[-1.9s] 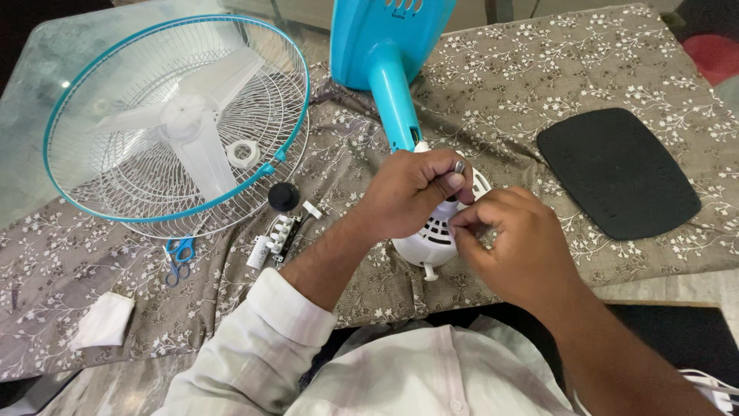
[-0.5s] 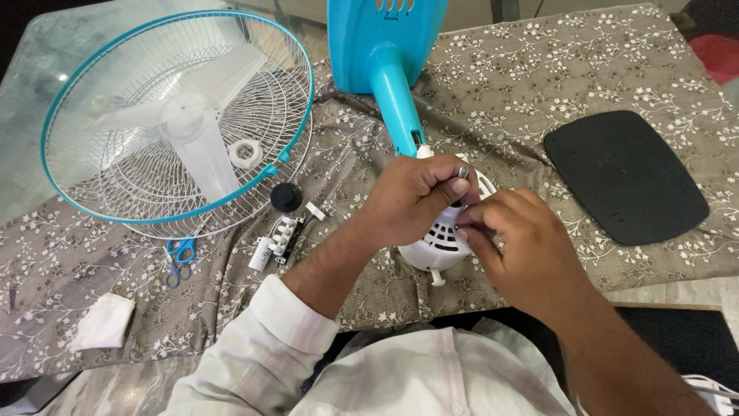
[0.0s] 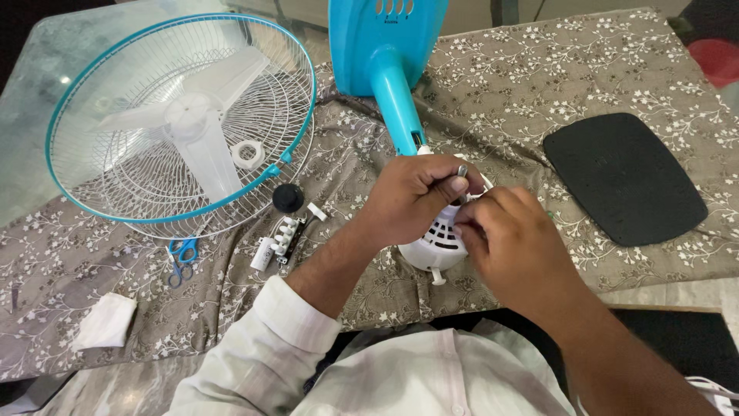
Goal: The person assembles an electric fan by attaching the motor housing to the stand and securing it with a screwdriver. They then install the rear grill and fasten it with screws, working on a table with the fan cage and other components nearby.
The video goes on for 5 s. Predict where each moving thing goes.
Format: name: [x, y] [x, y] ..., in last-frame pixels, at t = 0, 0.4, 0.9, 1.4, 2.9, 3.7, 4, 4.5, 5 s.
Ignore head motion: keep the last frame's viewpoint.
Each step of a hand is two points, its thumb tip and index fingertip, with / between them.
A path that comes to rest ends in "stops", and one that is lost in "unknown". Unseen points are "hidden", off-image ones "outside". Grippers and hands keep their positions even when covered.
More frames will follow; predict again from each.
green-handled screwdriver: hidden hidden hidden hidden [547, 217] [547, 217] [509, 225] [537, 190] [555, 176]
right hand: [460, 233]/[465, 219] [480, 214]/[486, 206] [470, 221]/[481, 216] [460, 232]/[471, 223] [467, 236]/[466, 223] [535, 198]/[531, 176] [507, 233]/[501, 209] [535, 192]/[548, 175] [539, 181]/[529, 173]

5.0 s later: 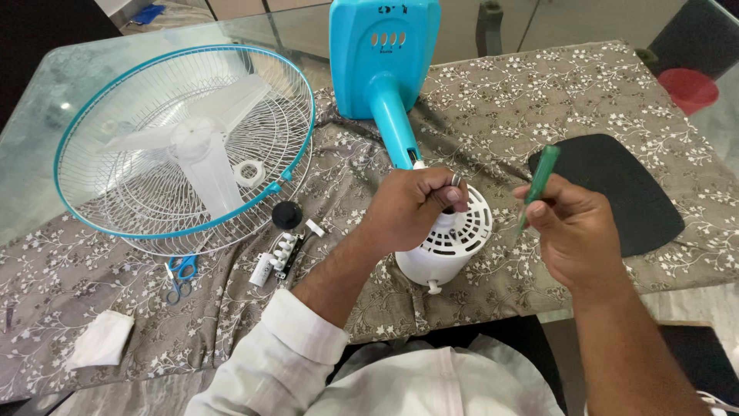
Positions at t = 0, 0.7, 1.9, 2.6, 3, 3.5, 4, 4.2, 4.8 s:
green-handled screwdriver: [536, 188] [489, 182] [488, 175] [469, 170] [459, 185] [460, 197] [469, 206] [460, 215] [461, 205]
right hand: [527, 198]/[517, 190] [473, 194]/[520, 143] [478, 167]/[493, 143] [485, 187]/[486, 167] [487, 197]/[486, 186] [474, 193]/[480, 181] [469, 179]/[482, 160] [458, 191]/[470, 167] [477, 183]/[486, 165]

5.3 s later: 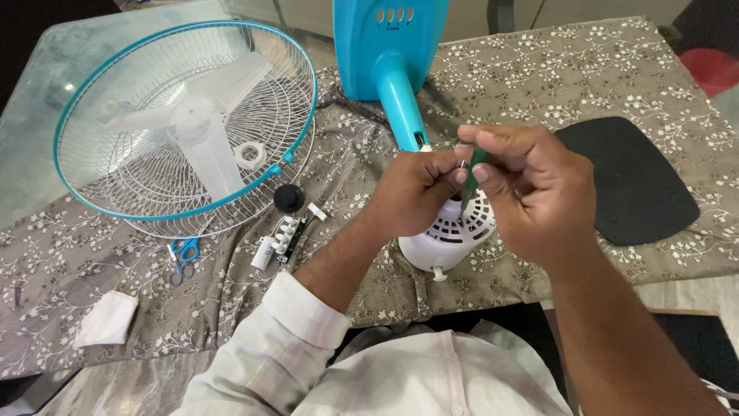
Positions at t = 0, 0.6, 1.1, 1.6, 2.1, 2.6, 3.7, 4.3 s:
teal fan stand with white motor housing: [406, 125] [406, 126] [405, 127] [406, 126] [405, 127] [404, 130] [462, 107] [486, 123]
green-handled screwdriver: [469, 187] [471, 193] [475, 192] [476, 188] [486, 185] hidden hidden hidden
left hand: [468, 176]/[469, 179] [471, 172]/[463, 182] [472, 171]/[460, 189] [469, 172]/[460, 185] [469, 175]/[462, 188] [417, 223]/[388, 165] [433, 250]/[430, 164] [389, 197]/[438, 172]
right hand: [482, 173]/[488, 156] [475, 175]/[482, 162] [471, 158]/[503, 160] [480, 177]/[499, 160] [485, 161]/[517, 150] [477, 152]/[473, 155] [478, 131]/[446, 144] [467, 158]/[456, 160]

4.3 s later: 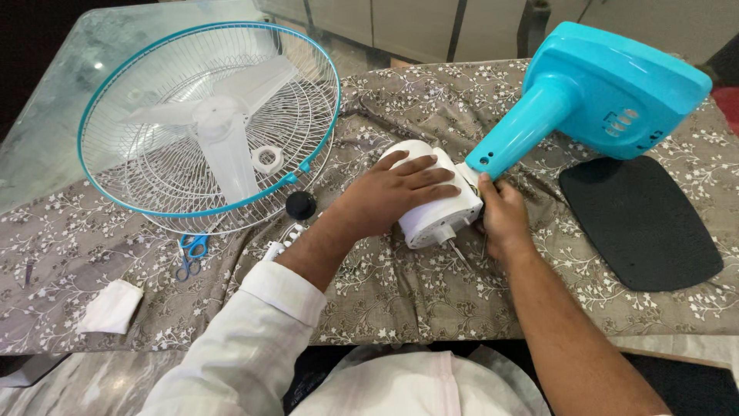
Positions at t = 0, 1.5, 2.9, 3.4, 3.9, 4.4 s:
teal fan stand with white motor housing: [508, 142] [501, 137] [508, 134] [504, 116] stops
green-handled screwdriver: hidden [571, 247] [494, 305] [478, 268] [503, 252] [486, 230]
left hand: [403, 207]/[455, 188] [337, 268]/[341, 254] [379, 231]/[396, 234] [380, 183]/[444, 189] stops
right hand: [485, 176]/[474, 176] [533, 240]/[545, 227] [466, 272]/[451, 265] [452, 230]/[437, 222] [479, 206]/[482, 200] [461, 190]/[462, 182]

